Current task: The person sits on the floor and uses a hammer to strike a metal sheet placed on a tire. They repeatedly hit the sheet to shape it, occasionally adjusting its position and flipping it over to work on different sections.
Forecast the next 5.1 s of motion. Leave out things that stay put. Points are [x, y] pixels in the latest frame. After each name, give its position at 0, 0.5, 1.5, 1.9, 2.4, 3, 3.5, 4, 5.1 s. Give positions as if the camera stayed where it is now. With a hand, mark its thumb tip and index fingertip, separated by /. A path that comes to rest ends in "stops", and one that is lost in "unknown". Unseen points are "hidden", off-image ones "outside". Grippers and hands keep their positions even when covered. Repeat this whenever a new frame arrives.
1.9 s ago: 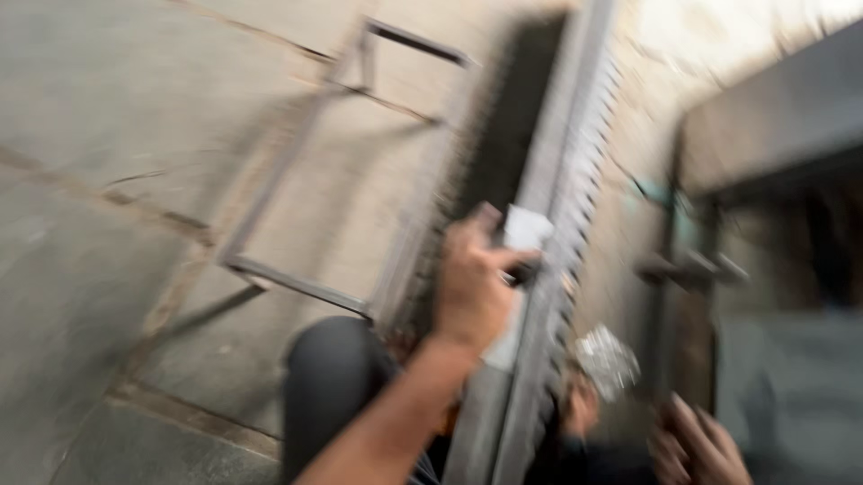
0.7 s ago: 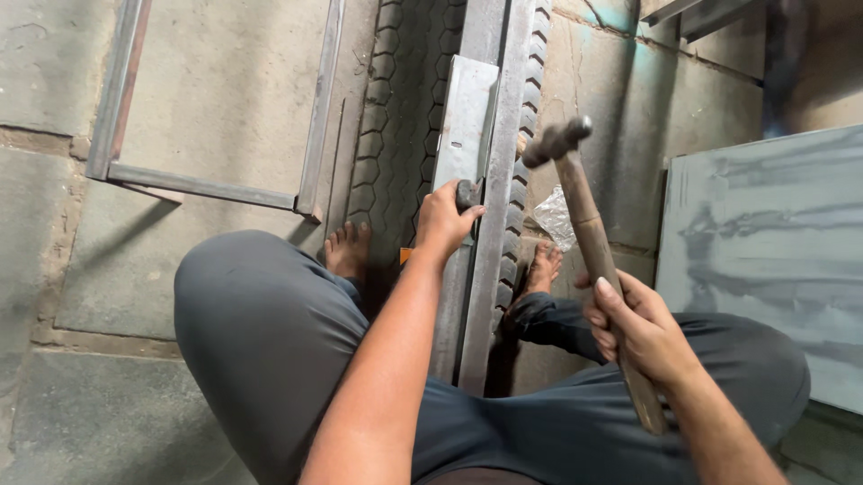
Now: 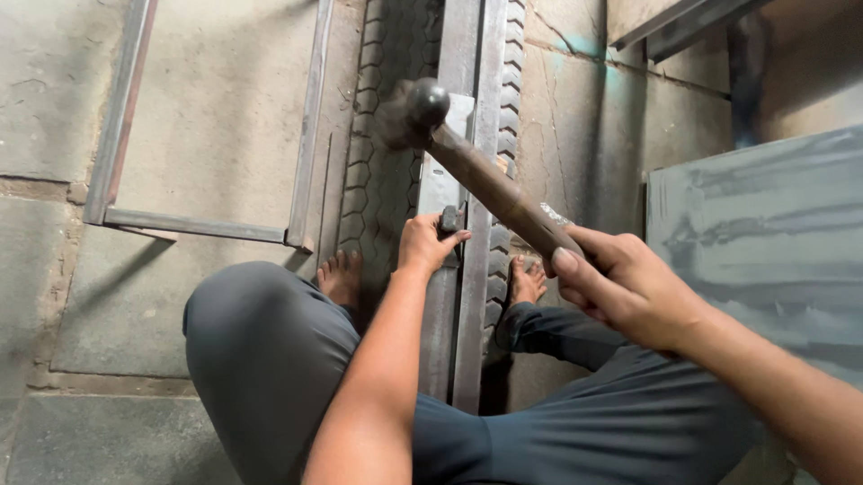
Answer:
ball-peen hammer with wooden handle: [506, 199] [546, 139] [521, 21] [543, 65] outside [539, 30] [533, 92] [509, 160] [527, 198]
dark chisel with thick head: [449, 222] [454, 202] [455, 158] [460, 139] [462, 114] [464, 107] [469, 139] [453, 163] [452, 215]
left hand: [470, 236]/[454, 225] [473, 212]/[454, 205] [476, 170]/[458, 165] [477, 151]/[457, 150] [479, 127]/[457, 128] [481, 120]/[462, 119] [480, 145]/[460, 139] [469, 171]/[452, 171] [470, 223]/[449, 218]
right hand: [563, 261]/[563, 281] [600, 220]/[590, 254] [583, 144]/[585, 182] [576, 113]/[576, 162] [584, 41]/[581, 100] [557, 90]/[564, 128] [572, 148]/[563, 136] [519, 181]/[532, 209] [562, 242]/[556, 272]

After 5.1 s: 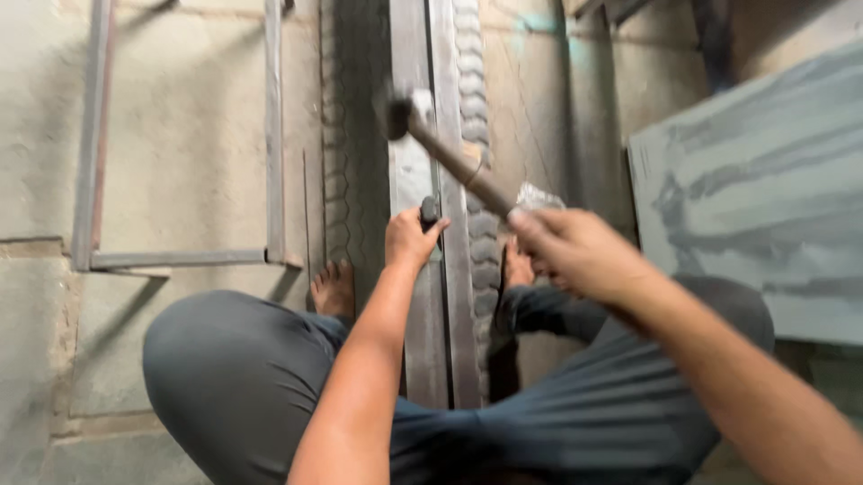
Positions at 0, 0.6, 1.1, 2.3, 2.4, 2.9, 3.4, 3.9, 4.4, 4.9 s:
ball-peen hammer with wooden handle: [479, 186] [788, 299] [667, 402] [498, 380] [498, 380] [498, 380] [498, 380] [498, 380] [498, 380] hidden
dark chisel with thick head: [430, 213] [416, 206] [358, 330] hidden hidden hidden hidden hidden hidden hidden
thin metal strip: hidden hidden hidden hidden hidden hidden [484, 228] [433, 223] [429, 234] [429, 234]
left hand: [449, 218]/[429, 216] [437, 201]/[416, 202] [298, 390]/[299, 315] [442, 207]/[421, 168] [441, 221]/[420, 176] [445, 216]/[417, 178] [435, 229]/[405, 197] [447, 237]/[416, 207] [434, 246]/[416, 195] [444, 261]/[429, 209]
right hand: [524, 224]/[526, 254] [717, 372]/[708, 360] [623, 366]/[623, 372] [725, 182]/[700, 201] [575, 208]/[587, 218] [447, 263]/[455, 271] [485, 223]/[501, 229] [419, 229]/[434, 227] [459, 223]/[475, 228] [455, 232]/[457, 221]

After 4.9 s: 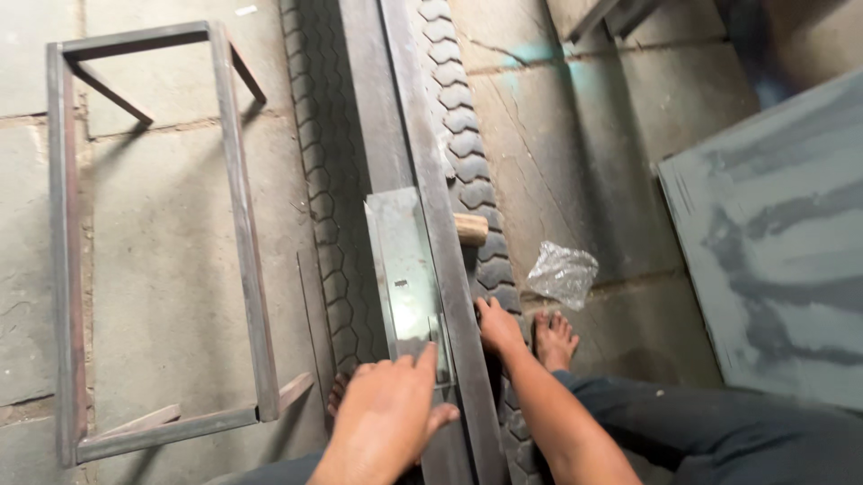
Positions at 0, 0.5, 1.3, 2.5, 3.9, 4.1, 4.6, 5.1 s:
ball-peen hammer with wooden handle: hidden hidden hidden outside [461, 377] [414, 349] [533, 354] [598, 358]
flat steel chisel with flared blade: hidden hidden [401, 341] [436, 334] [430, 338] [427, 338] [427, 339] [423, 293]
left hand: [455, 418]/[428, 346] [471, 386]/[433, 352] [406, 330]/[396, 319] [453, 336]/[437, 338] [442, 338]/[435, 350] [444, 338]/[435, 354] [446, 336]/[430, 351] [445, 298]/[421, 302]
right hand: [474, 314]/[475, 299] [472, 318]/[490, 306] [791, 320]/[829, 312] outside [449, 418]/[430, 352] [464, 418]/[441, 332] [565, 381]/[539, 333] [596, 366]/[573, 328]

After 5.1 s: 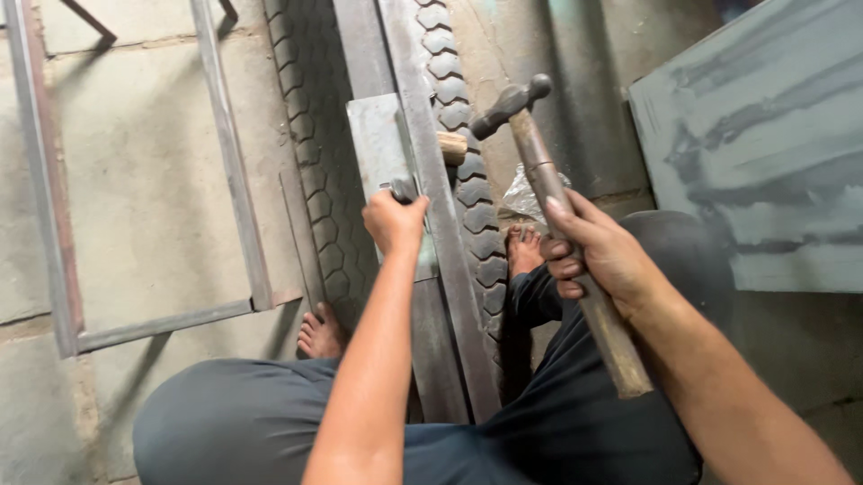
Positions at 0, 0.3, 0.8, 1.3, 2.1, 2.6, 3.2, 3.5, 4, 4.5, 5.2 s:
ball-peen hammer with wooden handle: [560, 216] [552, 228] [472, 182] [455, 154] [554, 192] [433, 73] outside [479, 117] [495, 259] [489, 221] [489, 221]
flat steel chisel with flared blade: [405, 193] [395, 180] [387, 179] [390, 178] [383, 99] [369, 103] [372, 104] [382, 109] [390, 145] [437, 325] [437, 328]
thin metal strip: hidden hidden hidden hidden hidden hidden hidden hidden hidden [451, 313] [464, 341]
left hand: [425, 196]/[403, 202] [422, 181]/[396, 187] [407, 169]/[400, 183] [410, 166]/[397, 180] [407, 111]/[388, 113] [393, 99]/[386, 120] [395, 108]/[388, 127] [415, 119]/[387, 128] [420, 154]/[394, 168] [450, 330]/[431, 319] [462, 327]/[413, 337]
right hand: [555, 206]/[539, 190] [539, 213]/[526, 198] [454, 202]/[455, 157] [450, 170]/[451, 150] [549, 200]/[543, 190] [421, 97]/[421, 53] [349, 31]/outside [484, 145]/[489, 148] [475, 262]/[493, 239] [468, 203]/[473, 198] [424, 217]/[445, 217]

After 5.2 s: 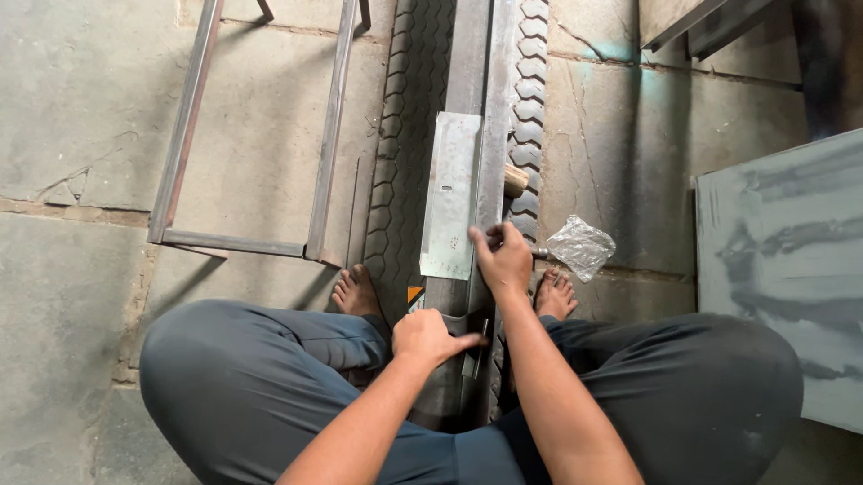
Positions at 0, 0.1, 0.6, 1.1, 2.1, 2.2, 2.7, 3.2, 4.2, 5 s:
ball-peen hammer with wooden handle: [535, 255] [535, 255] [535, 255] [535, 255] [535, 255] [535, 255] [535, 255] [535, 255] [537, 288] [581, 260]
small grey metal sheet with slot: [452, 193] [452, 193] [452, 193] [418, 197] [479, 170] [484, 167] [442, 195] [450, 204] [470, 173] [470, 173]
dark chisel with thick head: hidden hidden hidden hidden hidden hidden hidden hidden [353, 418] [460, 236]
left hand: [480, 340]/[431, 336] [481, 350]/[435, 337] [448, 266]/[412, 254] [426, 186]/[417, 206] [449, 168]/[384, 129] [450, 166]/[448, 196] [432, 188]/[424, 190] [425, 193]/[392, 187] [373, 439]/[346, 395] [476, 236]/[466, 228]
right hand: [477, 230]/[495, 237] [469, 234]/[489, 237] [470, 235]/[478, 232] [447, 221]/[483, 188] [488, 174]/[489, 186] [501, 165]/[489, 172] [454, 221]/[479, 186] [461, 225]/[521, 193] [515, 266]/[529, 273] [582, 276]/[569, 279]

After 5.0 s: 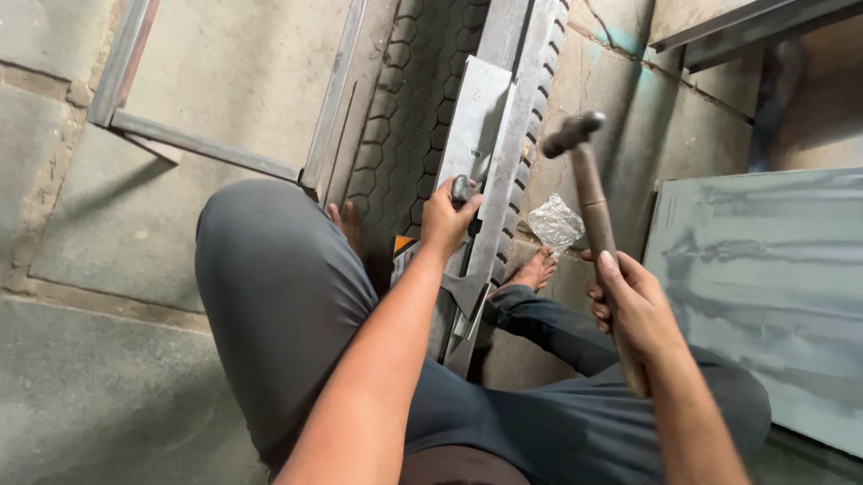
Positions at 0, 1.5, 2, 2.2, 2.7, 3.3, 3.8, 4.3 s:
ball-peen hammer with wooden handle: [603, 242] [574, 164] [560, 134] outside outside outside outside [562, 19]
dark chisel with thick head: [464, 193] [471, 172] [479, 152] [479, 136] [481, 120] [482, 97] [486, 96] [469, 129]
left hand: [482, 197]/[470, 186] [488, 182]/[478, 168] [495, 161]/[481, 150] [497, 145]/[486, 135] [499, 131]/[482, 128] [502, 102]/[480, 107] [503, 107]/[488, 107] [488, 133]/[470, 130]
right hand: [602, 257]/[580, 257] [569, 179]/[581, 218] [555, 142]/[579, 174] [612, 131]/[612, 163] [617, 90]/[612, 128] [650, 42]/[649, 81] [596, 69]/[593, 102] [591, 131]/[573, 153]

